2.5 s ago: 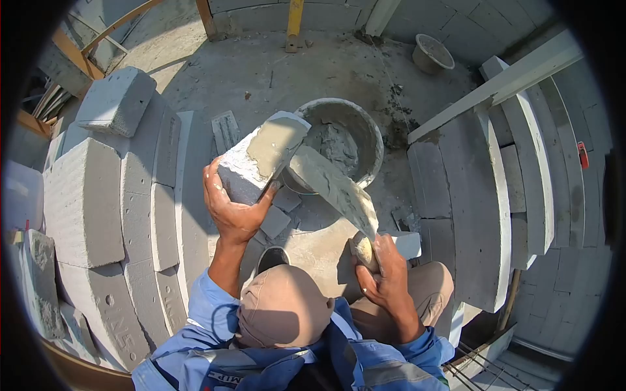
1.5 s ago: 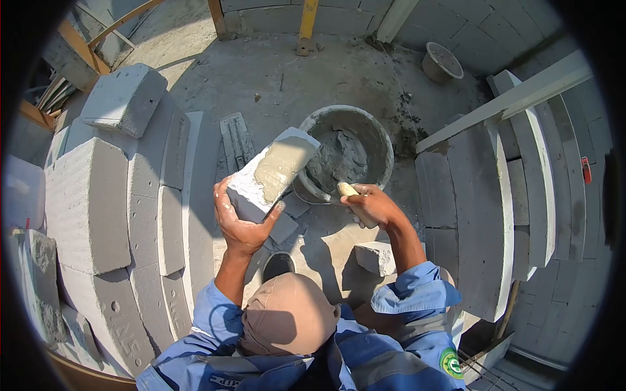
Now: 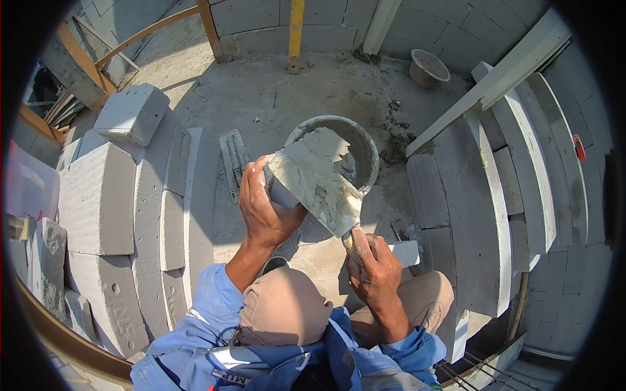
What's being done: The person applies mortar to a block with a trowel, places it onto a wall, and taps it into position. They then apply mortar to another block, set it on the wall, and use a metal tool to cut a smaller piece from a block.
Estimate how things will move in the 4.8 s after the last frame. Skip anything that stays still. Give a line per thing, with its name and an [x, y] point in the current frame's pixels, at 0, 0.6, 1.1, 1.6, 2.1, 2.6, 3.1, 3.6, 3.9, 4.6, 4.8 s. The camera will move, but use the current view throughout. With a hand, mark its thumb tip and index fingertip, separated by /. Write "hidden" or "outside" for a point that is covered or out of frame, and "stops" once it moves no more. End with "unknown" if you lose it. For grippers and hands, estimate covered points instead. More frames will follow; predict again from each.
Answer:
light grey cut concrete block: [291, 174] [297, 170] [282, 175] [289, 168] [298, 169] [310, 165] [307, 167] [301, 162] [299, 161] [310, 160] [296, 167]
metal trowel with pale handle: [331, 200] [378, 200] [350, 177] [331, 200] [356, 184] [365, 182] [377, 175] [375, 170] [369, 171] [376, 188] [401, 181]
left hand: [309, 195]/[273, 158] [305, 195]/[267, 160] [292, 205]/[249, 169] [298, 192]/[265, 155] [304, 192]/[280, 149] [319, 192]/[292, 146] [306, 199]/[273, 153] [301, 192]/[264, 148] [291, 177]/[257, 143] [301, 185]/[267, 148] [270, 181]/[250, 152]
right hand: [354, 261]/[354, 231] [369, 273]/[382, 245] [356, 250]/[366, 218] [352, 270]/[354, 236] [359, 262]/[370, 228] [374, 244]/[384, 213] [375, 235]/[387, 207] [384, 228]/[391, 200] [364, 227]/[367, 206] [371, 258]/[383, 231] [389, 252]/[388, 229]

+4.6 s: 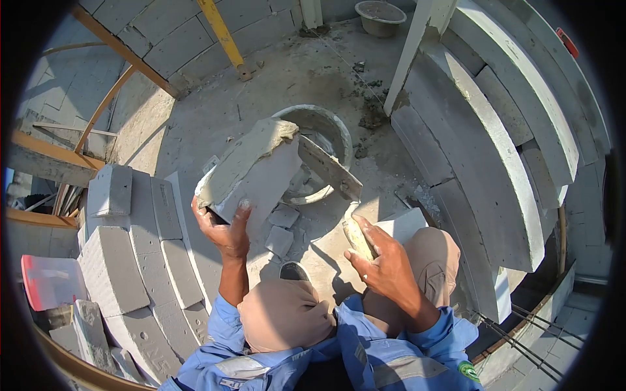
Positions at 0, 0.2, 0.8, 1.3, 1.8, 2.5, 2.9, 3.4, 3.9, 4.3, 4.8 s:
light grey cut concrete block: [251, 174] [252, 182] [238, 181] [236, 170] [253, 179] [253, 182] [262, 193] [266, 194] [251, 178] [246, 178] [243, 179]
metal trowel with pale handle: [335, 174] [355, 158] [317, 202] [352, 167] [328, 145] [324, 141] [309, 152] [311, 150] [328, 165] [338, 170] [344, 170]
left hand: [247, 204]/[210, 180] [228, 207]/[207, 185] [202, 214]/[206, 185] [187, 195]/[196, 170] [204, 200]/[217, 171] [202, 202]/[217, 173] [211, 202]/[226, 174] [214, 201]/[229, 174] [203, 201]/[215, 177] [200, 205]/[210, 180] [199, 208]/[207, 183]
right hand: [350, 253]/[359, 218] [362, 245]/[361, 216] [380, 228]/[348, 252] [393, 202]/[378, 208] [367, 164]/[370, 182] [371, 158]/[362, 177] [361, 167]/[358, 172] [366, 167]/[367, 174] [383, 177]/[385, 203] [385, 185]/[382, 205] [381, 180]/[379, 202]

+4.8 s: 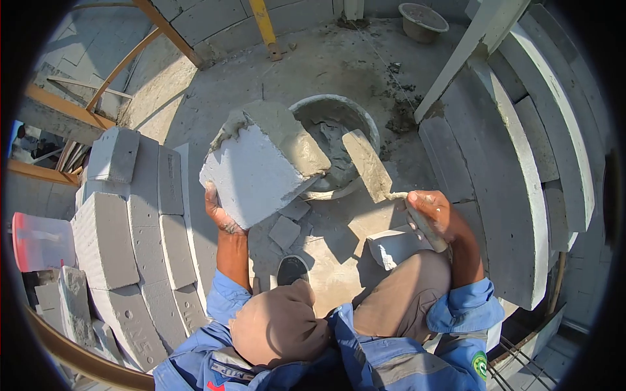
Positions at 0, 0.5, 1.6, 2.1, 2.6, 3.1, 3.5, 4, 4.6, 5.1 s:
light grey cut concrete block: [260, 163] [259, 164] [241, 193] [231, 197] [259, 212] [249, 202] [269, 193] [260, 197] [259, 198] [265, 186]
metal trowel with pale handle: [372, 173] [365, 141] [366, 151] [343, 148] [323, 180] [337, 188] [296, 225] [342, 198] [292, 204] [275, 251]
left hand: [208, 187]/[220, 161] [230, 195]/[213, 166] [224, 214]/[206, 190] [241, 239]/[190, 203] [257, 255]/[226, 215] [253, 255]/[233, 204] [267, 250]/[248, 206] [256, 238]/[228, 203] [261, 238]/[233, 201] [267, 222]/[237, 191]
right hand: [409, 192]/[402, 213] [399, 204]/[408, 185] [374, 193]/[392, 196] [376, 188]/[377, 195] [368, 184]/[376, 196] [387, 190]/[391, 212] [353, 235]/[368, 256] [385, 222]/[357, 242] [334, 233]/[317, 249] [327, 285]/[323, 282]

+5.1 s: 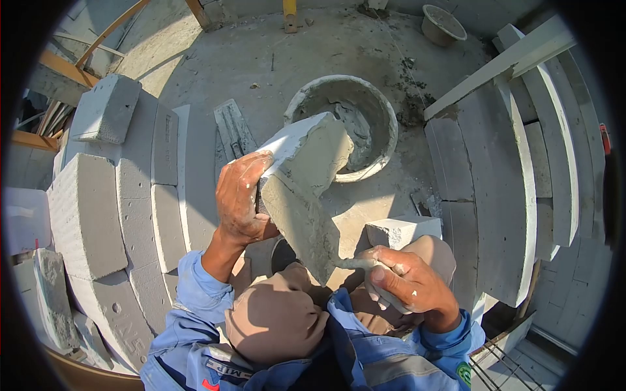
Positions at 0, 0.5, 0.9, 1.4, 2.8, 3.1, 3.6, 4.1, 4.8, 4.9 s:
light grey cut concrete block: [303, 161] [307, 148] [279, 150] [375, 129] [521, 349] [506, 329] [504, 317] [508, 319] [497, 310] [497, 310]
metal trowel with pale handle: [308, 235] [301, 247] [383, 153] [444, 242] hidden hidden hidden hidden hidden hidden
left hand: [296, 202]/[272, 163] [308, 181]/[271, 134] [282, 189]/[231, 139] [282, 147]/[302, 109] [513, 305]/[537, 282] [515, 313]/[540, 299] [504, 314]/[533, 306] [503, 314]/[523, 305] stops
right hand: [370, 273]/[357, 269] [364, 299]/[358, 275] [397, 196]/[409, 184] [406, 273]/[441, 242] [506, 368]/[521, 358] [493, 345]/[511, 334] [492, 333]/[510, 321] [492, 331]/[512, 319] [464, 313]/[481, 307] [465, 313]/[480, 307]

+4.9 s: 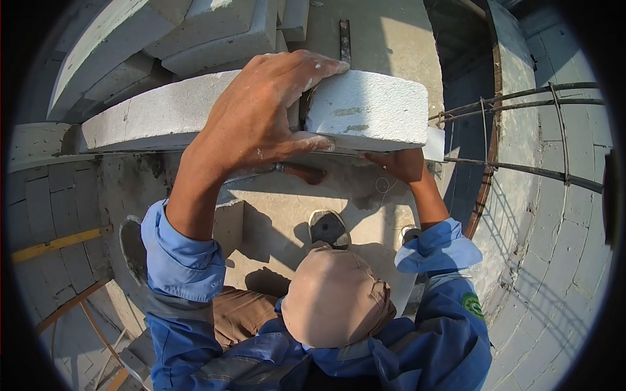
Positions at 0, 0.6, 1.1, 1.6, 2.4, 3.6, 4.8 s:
left hand: [318, 149]/[334, 65] [311, 152]/[330, 64] [299, 148]/[338, 67] [297, 151]/[338, 68] [292, 140]/[331, 68] [291, 146]/[330, 71] [298, 141]/[332, 73]
right hand: [366, 158]/[371, 124] [365, 159]/[369, 128] [365, 158]/[369, 130] [365, 159]/[370, 130] [389, 159]/[401, 142] [381, 186]/[387, 175] [368, 158]/[374, 132]

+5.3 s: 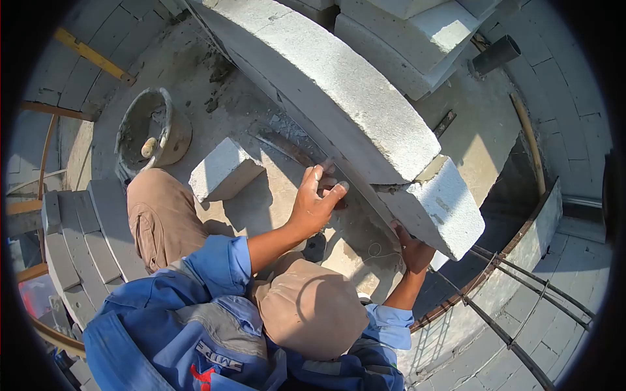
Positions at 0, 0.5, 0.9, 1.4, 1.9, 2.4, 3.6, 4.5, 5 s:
light grey cut concrete block: [435, 208] [433, 208] [429, 208] [442, 240] [439, 230] [434, 231] [424, 230] stops
left hand: [346, 188]/[331, 163] [376, 211]/[370, 197] [372, 204]/[366, 199] [506, 222]/[500, 199] [485, 226]/[448, 188] [481, 232]/[443, 186] [509, 257]/[518, 217] [489, 248]/[496, 211] [483, 250]/[489, 211]

